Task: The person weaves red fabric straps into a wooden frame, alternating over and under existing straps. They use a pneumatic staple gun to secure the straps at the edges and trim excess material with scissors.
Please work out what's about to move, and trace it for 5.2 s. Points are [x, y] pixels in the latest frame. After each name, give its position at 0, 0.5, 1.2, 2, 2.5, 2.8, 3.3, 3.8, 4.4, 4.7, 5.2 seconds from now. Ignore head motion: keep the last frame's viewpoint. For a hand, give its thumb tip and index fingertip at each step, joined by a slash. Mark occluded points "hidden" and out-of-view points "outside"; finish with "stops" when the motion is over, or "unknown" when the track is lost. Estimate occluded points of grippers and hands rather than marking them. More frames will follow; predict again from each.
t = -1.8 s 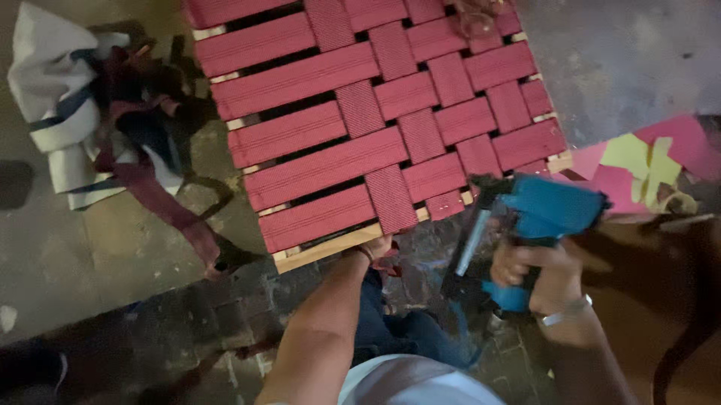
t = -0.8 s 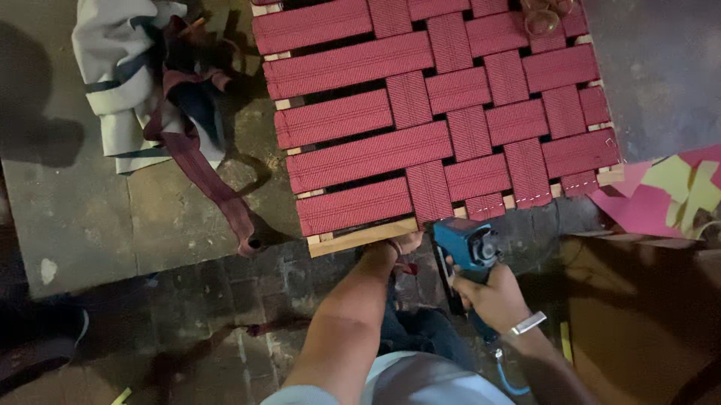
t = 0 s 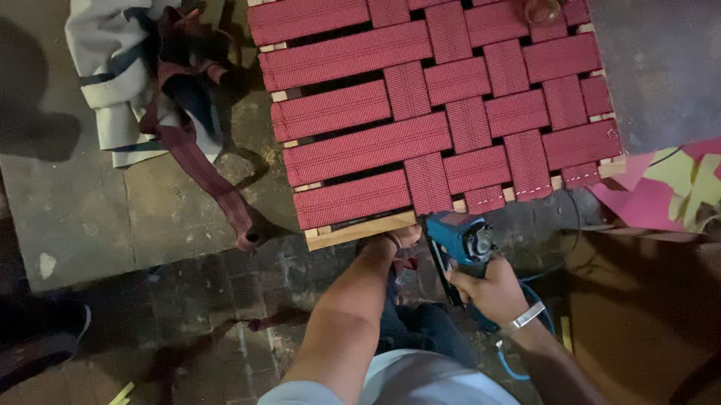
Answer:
blue pneumatic staple gun: [461, 252] [514, 249] [492, 248] [528, 243] [665, 196] [594, 116] [571, 115] stops
large brass-handled scissors: [542, 9] [542, 9] [542, 9] [542, 9] [542, 9] [542, 9] outside [550, 46] [491, 213] [490, 217] [468, 224]
long red fabric strap: [410, 247] [411, 250] [412, 249] [415, 244] [413, 247] [427, 250] [427, 247] [426, 236] [425, 243] stops
left hand: [423, 224]/[418, 212] [426, 221]/[422, 204] [426, 217]/[421, 202] [427, 215]/[421, 219] [419, 243]/[406, 245] [430, 239]/[418, 233] [415, 235]/[411, 234] [419, 225]/[415, 226] [420, 236]/[414, 234] [417, 237]/[400, 233] [415, 240]/[405, 233]
right hand: [451, 275]/[452, 273] [501, 268]/[496, 265] [479, 269]/[478, 266] [517, 260]/[514, 258] [626, 218]/[593, 198] [562, 149]/[563, 124] [516, 23]/outside [550, 101]/[539, 95] [513, 226]/[514, 216] [516, 229]/[520, 217] [494, 236]/[501, 223]

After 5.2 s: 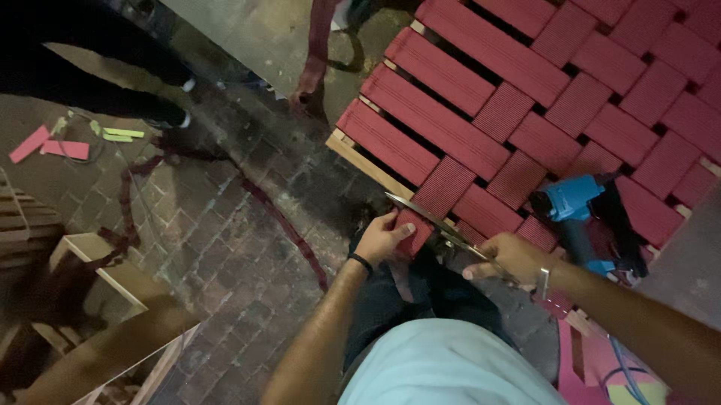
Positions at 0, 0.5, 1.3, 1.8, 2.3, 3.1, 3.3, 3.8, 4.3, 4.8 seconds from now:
large brass-handled scissors: [453, 237] [455, 235] [573, 118] [593, 112] stops
long red fabric strap: [410, 235] [407, 239] [395, 172] [454, 117] [479, 127] [384, 221] [382, 218] [377, 218] [377, 210] [379, 207]
left hand: [410, 224]/[410, 218] [405, 236]/[400, 230] [409, 134]/[404, 133] outside outside [414, 149]/[418, 147] [410, 164]/[420, 152] [392, 183]/[407, 161] [406, 177]/[402, 177] [411, 184]/[413, 192]
right hand: [464, 272]/[481, 275] [470, 266]/[486, 271] [498, 155]/[515, 139] [370, 252]/[382, 240] [373, 321]/[392, 313] [409, 209]/[407, 217] [406, 218]/[406, 218] [394, 221]/[397, 222] [394, 208]/[401, 207] [394, 212]/[401, 206]

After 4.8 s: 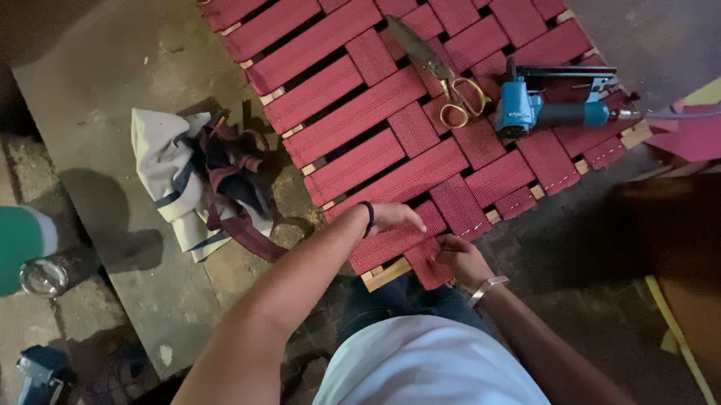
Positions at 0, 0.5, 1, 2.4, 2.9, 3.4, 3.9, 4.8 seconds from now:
long red fabric strap: [428, 264] [426, 264] [425, 265] [377, 196] [379, 203] [384, 209] [381, 210] [373, 200]
left hand: [425, 231]/[426, 228] [415, 241]/[405, 212] [414, 237]/[401, 215] [359, 154]/[350, 154] [362, 169]/[363, 164] [367, 175]/[362, 172] [358, 169]/[357, 165] [342, 132]/[342, 129]
right hand: [438, 253]/[434, 243] [436, 259]/[452, 243] [432, 261]/[434, 263] [377, 175]/[394, 188] [377, 178]/[391, 184] [390, 184]/[396, 192] [407, 194]/[407, 184] [425, 175]/[422, 169]

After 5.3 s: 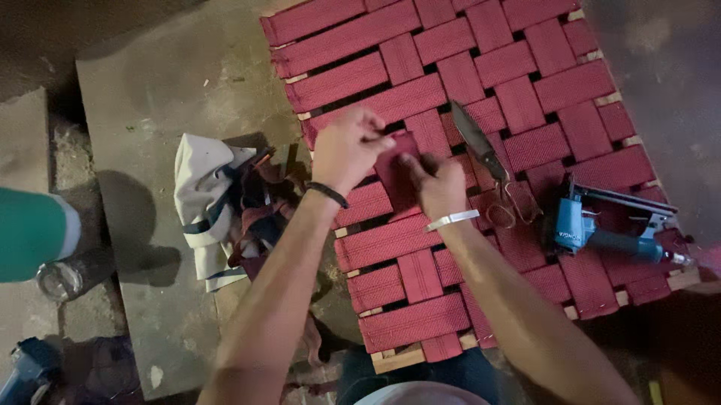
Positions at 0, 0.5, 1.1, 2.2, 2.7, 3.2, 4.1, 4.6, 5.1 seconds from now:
long red fabric strap: [400, 180] [397, 193] [400, 195] [368, 110] [373, 118] [373, 121] [356, 114] [364, 131] [370, 115]
left hand: [386, 141]/[378, 129] [377, 132]/[365, 150] [378, 140]/[368, 152] [345, 54]/[335, 49] [346, 72]/[360, 73] [351, 79]/[353, 83] outside [317, 11]/[318, 6] [328, 0]/outside
right hand: [409, 166]/[413, 175] [400, 172]/[413, 178] [408, 170]/[414, 177] [383, 89]/[393, 97] [375, 90]/[386, 100] [376, 92]/[386, 102] [368, 92]/[376, 97] [337, 69]/[337, 38] [325, 51]/[338, 13]

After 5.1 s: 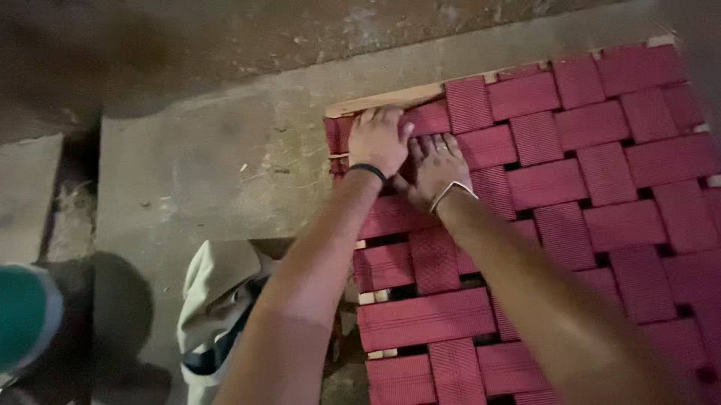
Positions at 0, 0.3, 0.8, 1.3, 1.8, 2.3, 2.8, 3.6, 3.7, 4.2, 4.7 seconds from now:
long red fabric strap: [434, 259] [431, 261] [431, 263] [427, 259] [427, 255] [424, 265] [421, 270] [421, 261] [422, 258] [432, 258] [439, 249]
left hand: [407, 121]/[397, 113] [412, 101]/[401, 99] [412, 110]/[406, 112] [414, 116]/[402, 106] [405, 107]/[387, 92] [391, 106]/[375, 94] [386, 118]/[394, 110] [401, 86]/[403, 84] [401, 83]/[401, 78] [409, 72]/[403, 65] [405, 79]/[401, 70]
right hand: [392, 178]/[415, 135] [389, 172]/[415, 135] [389, 168]/[415, 139] [388, 167]/[414, 133] [423, 151]/[438, 125] [414, 158]/[428, 115] [411, 156]/[426, 110] [415, 150]/[431, 109] [414, 143]/[432, 103] [429, 81]/[433, 74] [429, 73]/[435, 67]

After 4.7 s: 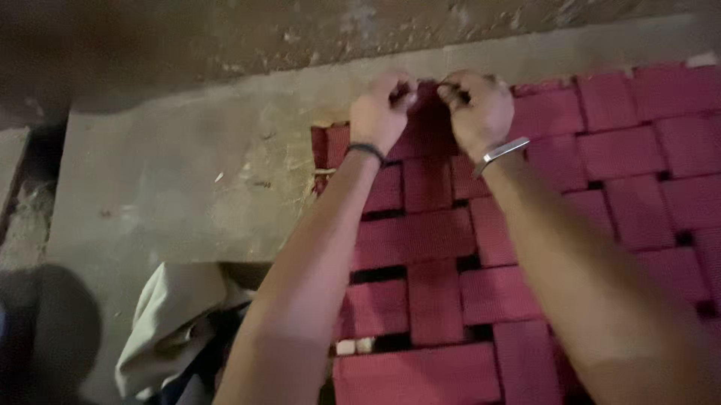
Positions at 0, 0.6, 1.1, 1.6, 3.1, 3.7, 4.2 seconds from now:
blue pneumatic staple gun: hidden hidden hidden hidden [481, 116] [470, 110] [448, 114]
left hand: [411, 98]/[407, 87] [410, 111]/[408, 108] [409, 111]/[407, 108] [403, 110]/[404, 104] [415, 107]/[412, 102] [404, 113]/[409, 88] [379, 104]/[382, 78]
right hand: [440, 94]/[448, 87] [435, 112]/[436, 103] [437, 108]/[438, 100] [456, 109]/[463, 94] [460, 129]/[467, 135] [453, 124]/[459, 129] [433, 128]/[446, 138]

